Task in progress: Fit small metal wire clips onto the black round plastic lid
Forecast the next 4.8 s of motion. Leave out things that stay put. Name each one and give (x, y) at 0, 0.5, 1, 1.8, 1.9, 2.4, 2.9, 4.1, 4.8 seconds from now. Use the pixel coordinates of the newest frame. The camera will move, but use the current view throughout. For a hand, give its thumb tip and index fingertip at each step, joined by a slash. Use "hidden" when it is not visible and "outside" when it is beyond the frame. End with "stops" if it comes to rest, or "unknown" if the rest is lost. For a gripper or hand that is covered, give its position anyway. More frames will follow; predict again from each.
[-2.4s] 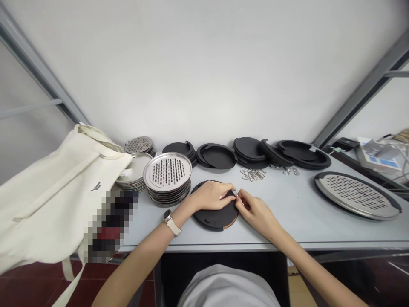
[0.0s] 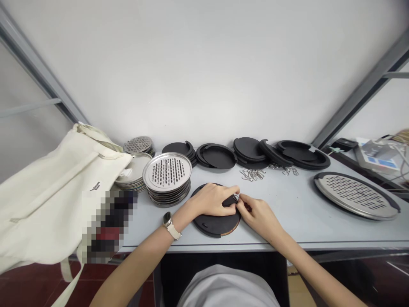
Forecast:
small metal wire clip: (237, 197) (237, 199) (239, 200) (248, 221) (247, 220) (248, 191) (240, 197) stops
left hand: (234, 205)/(235, 196) (234, 207)/(236, 201) (234, 205)/(236, 202) (234, 205)/(236, 201) (234, 205)/(237, 201) (240, 204)/(239, 196) (237, 199)/(241, 195) (234, 194)/(238, 193) (232, 198)/(235, 192)
right hand: (239, 202)/(244, 211) (239, 204)/(246, 214) (240, 201)/(244, 214) (252, 224)/(254, 218) (253, 223)/(256, 222) (251, 194)/(254, 195) (245, 200)/(246, 201) (244, 201)/(244, 204) (242, 198)/(245, 207)

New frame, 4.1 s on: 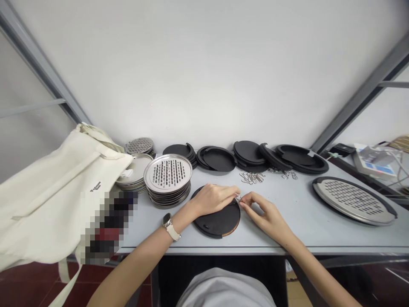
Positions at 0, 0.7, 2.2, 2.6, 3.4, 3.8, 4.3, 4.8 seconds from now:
left hand: (234, 197)/(238, 195) (232, 200)/(235, 194) (234, 205)/(237, 199) (234, 206)/(238, 201) (235, 205)/(238, 195) (235, 205)/(239, 200) (234, 204)/(243, 196) (231, 202)/(237, 194)
right hand: (243, 204)/(243, 206) (242, 201)/(245, 210) (240, 204)/(245, 214) (240, 206)/(249, 216) (240, 205)/(248, 215) (239, 206)/(246, 216) (240, 206)/(248, 216) (246, 198)/(253, 209)

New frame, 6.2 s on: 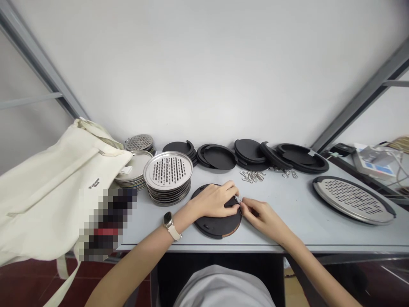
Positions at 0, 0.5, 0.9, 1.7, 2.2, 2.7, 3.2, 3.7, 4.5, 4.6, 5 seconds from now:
left hand: (238, 206)/(237, 196) (238, 206)/(236, 199) (237, 207)/(236, 198) (235, 203)/(238, 193) (235, 205)/(240, 198) (237, 204)/(236, 192) (236, 205)/(239, 191) (234, 204)/(245, 190) stops

